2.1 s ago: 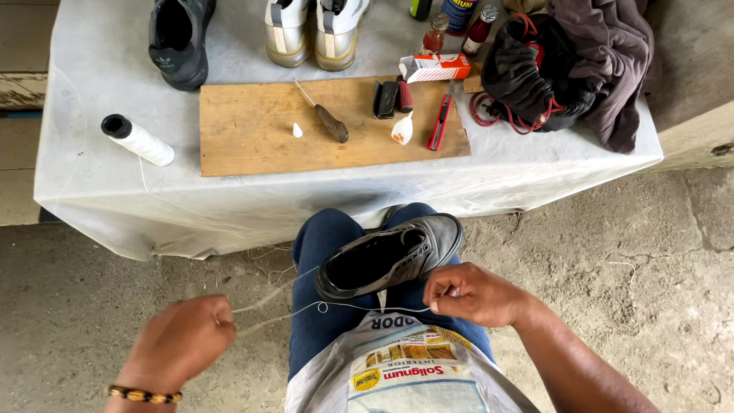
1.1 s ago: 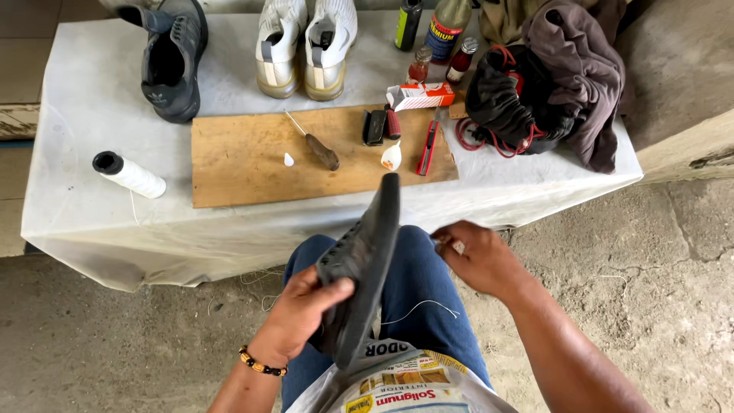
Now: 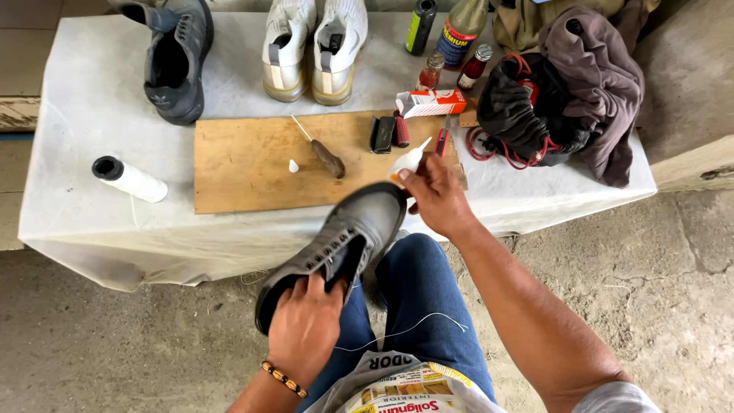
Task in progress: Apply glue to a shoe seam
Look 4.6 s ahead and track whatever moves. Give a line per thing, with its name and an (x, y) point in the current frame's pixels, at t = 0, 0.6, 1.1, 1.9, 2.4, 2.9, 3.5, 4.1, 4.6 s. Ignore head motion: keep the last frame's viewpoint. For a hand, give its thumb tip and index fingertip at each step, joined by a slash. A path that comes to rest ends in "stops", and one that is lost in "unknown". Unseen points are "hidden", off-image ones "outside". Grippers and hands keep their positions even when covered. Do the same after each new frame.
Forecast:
gray laceless sneaker with black sole: (335, 250) (332, 273) (301, 206) (280, 201) (281, 196) stops
small white glue bottle: (407, 164) (399, 196) (393, 211) (377, 220) (371, 203) (364, 204) (362, 205) (354, 206) (354, 207)
left hand: (334, 297)/(340, 287) (320, 273)/(341, 261) (332, 201)/(329, 201) (304, 192)/(293, 193) (305, 190)/(293, 189) (312, 193)/(299, 194) (315, 193)/(304, 194) stops
right hand: (403, 172)/(413, 178) (393, 210)/(410, 213) (389, 221)/(395, 209) (378, 232)/(377, 214) (372, 214)/(369, 198) (366, 215)/(366, 196) (363, 213)/(360, 194) (355, 212)/(354, 199) (357, 212)/(356, 202)

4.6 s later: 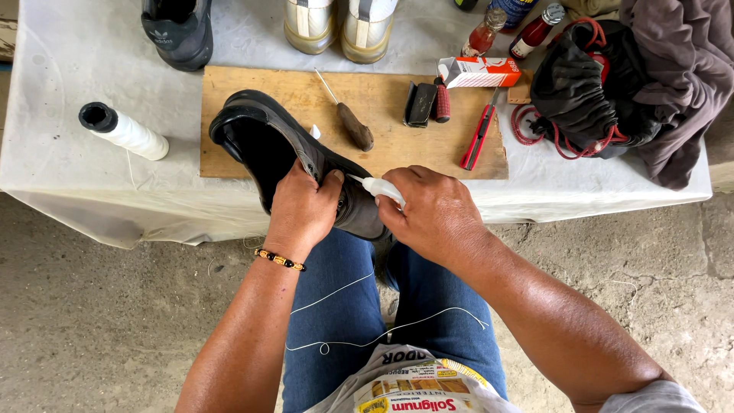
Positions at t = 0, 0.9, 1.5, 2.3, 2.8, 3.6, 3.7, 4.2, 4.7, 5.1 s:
gray laceless sneaker with black sole: (299, 165) (299, 165) (299, 165) (270, 155) (254, 143) (275, 136) (280, 138) (286, 124) stops
small white glue bottle: (383, 189) (377, 182) (380, 181) (411, 154) (410, 142) (420, 136) stops
orange and white glue box: (479, 72) (479, 72) (479, 72) (479, 72) (479, 72) (479, 72) (479, 72) (484, 68) (485, 75) (515, 108)
left hand: (332, 170)/(324, 164) (332, 168)/(324, 162) (334, 164)/(325, 160) (305, 155)/(295, 151) (285, 136)/(269, 141) (286, 111)/(260, 111) (285, 112)/(262, 105) (359, 133)/(343, 119) (414, 167)/(412, 143) (497, 161)/(476, 127)
right hand: (385, 195)/(385, 183) (380, 189)/(383, 177) (381, 189)/(383, 172) (403, 164)/(414, 146) (401, 156)/(414, 137) (420, 160)/(424, 132) (443, 146)/(447, 114) (480, 93)/(458, 54) (492, 94)/(485, 55) (519, 126)/(527, 76)

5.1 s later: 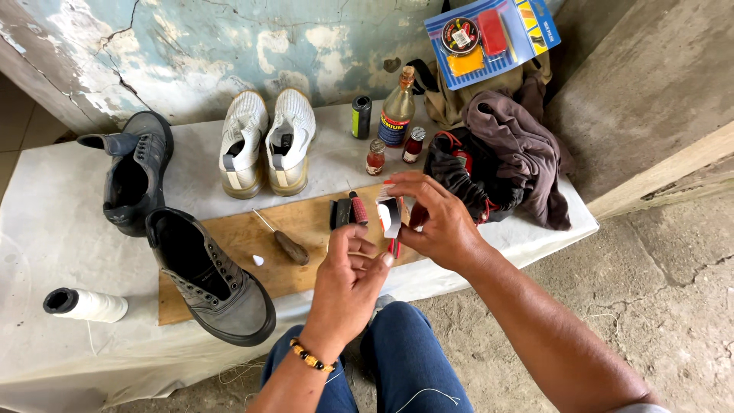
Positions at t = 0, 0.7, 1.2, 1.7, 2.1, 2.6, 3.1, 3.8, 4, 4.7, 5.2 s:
orange and white glue box: (392, 215) (408, 197) (395, 215) (391, 217) (386, 217) (384, 223) (384, 227) (389, 217) (396, 199) (393, 201) (400, 199)
left hand: (389, 258)/(369, 234) (364, 226)/(371, 219) (358, 224)/(374, 223) (380, 237)/(378, 235) (367, 237)/(374, 241) (357, 251)/(357, 236) (353, 250)/(358, 248) (355, 231)/(367, 239) (361, 231)/(371, 237) (364, 235)/(369, 238) (372, 240)/(372, 237)
right hand: (402, 225)/(388, 195) (394, 229)/(377, 220) (403, 227)/(390, 196) (401, 227)/(388, 199) (397, 228)/(385, 199) (395, 237)/(384, 205) (394, 238)/(383, 210) (393, 231)/(376, 219) (388, 225)/(367, 219) (388, 229)/(363, 225) (400, 223)/(373, 216)

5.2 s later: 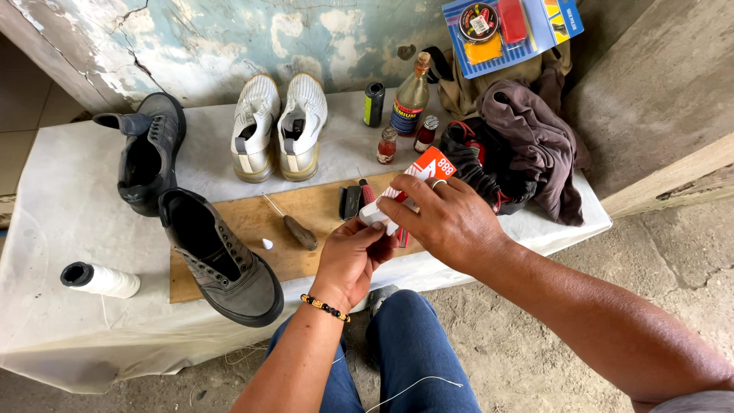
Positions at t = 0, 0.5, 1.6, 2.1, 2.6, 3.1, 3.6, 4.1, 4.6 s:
orange and white glue box: (413, 184) (412, 183) (396, 164) (396, 164) (396, 164) (389, 166) (391, 169) stops
red utility knife: (404, 235) (404, 235) (404, 235) (404, 235) (404, 235) (404, 235) (410, 211) (398, 209) (388, 210)
thin white applicator tip: hidden (375, 211) (363, 195) (369, 204) (348, 188) (344, 204) (359, 214) (369, 215) (368, 211)
left hand: (382, 227)/(382, 223) (368, 220)/(367, 207) (353, 203)/(356, 190) (356, 209)/(366, 199) (338, 200)/(343, 186) (331, 207)/(339, 197) (345, 215)/(354, 204) (353, 218)/(364, 207) (352, 216)/(363, 206)
right hand: (412, 209)/(385, 201) (410, 205)/(413, 171) (404, 210)/(404, 187) (400, 314)/(395, 308) (405, 266)/(402, 260) (408, 186)/(407, 162) (413, 187)/(408, 167) (418, 191)/(414, 171) (417, 190)/(413, 170)

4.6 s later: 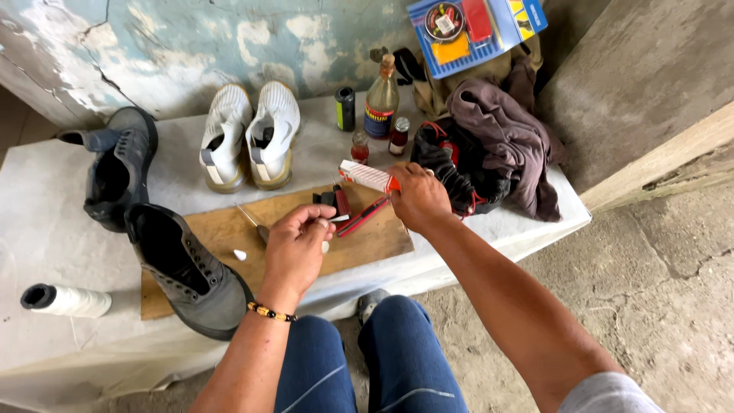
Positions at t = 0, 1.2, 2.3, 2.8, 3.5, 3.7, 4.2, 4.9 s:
small white glue bottle: (325, 247) (325, 247) (325, 247) (318, 244) (337, 240) stops
orange and white glue box: (368, 177) (358, 164) (359, 171) stops
thin white applicator tip: (338, 218) (329, 183) (369, 208) (356, 225) (362, 227) (355, 227) (342, 226) (350, 228)
left hand: (322, 224)/(334, 213) (316, 184)/(326, 180) (307, 216)/(311, 203) (322, 257)/(317, 228) (344, 249)/(337, 231) stops
right hand: (393, 193)/(389, 173) (381, 185)/(377, 162) (376, 203)/(371, 197) (369, 238)/(367, 235) (362, 237)/(362, 235) (357, 229)/(357, 229) (340, 228)/(339, 229) (333, 236)/(328, 227)

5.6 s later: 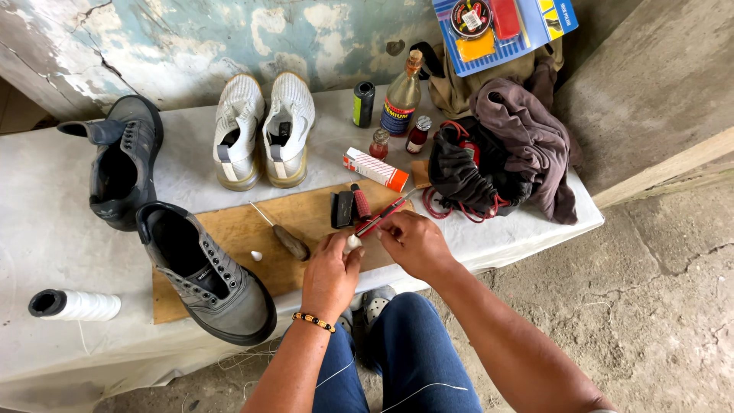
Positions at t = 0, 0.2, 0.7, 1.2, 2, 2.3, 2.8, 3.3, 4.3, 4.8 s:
left hand: (362, 251)/(354, 232) (358, 249)/(348, 231) (355, 253)/(344, 232) (353, 255)/(342, 233) (353, 268)/(340, 239) (345, 289)/(331, 260) (332, 335)/(331, 326) (337, 345)/(336, 335) (336, 325)/(325, 295) (296, 287)/(298, 268)
right hand: (379, 233)/(382, 231) (391, 236)/(394, 235) (393, 239)/(389, 233) (385, 265)/(380, 253) (384, 312)/(379, 306) (378, 319)/(375, 315) (388, 310)/(384, 306) (380, 310)/(376, 308) (383, 310)/(379, 306) (391, 293)/(387, 290)

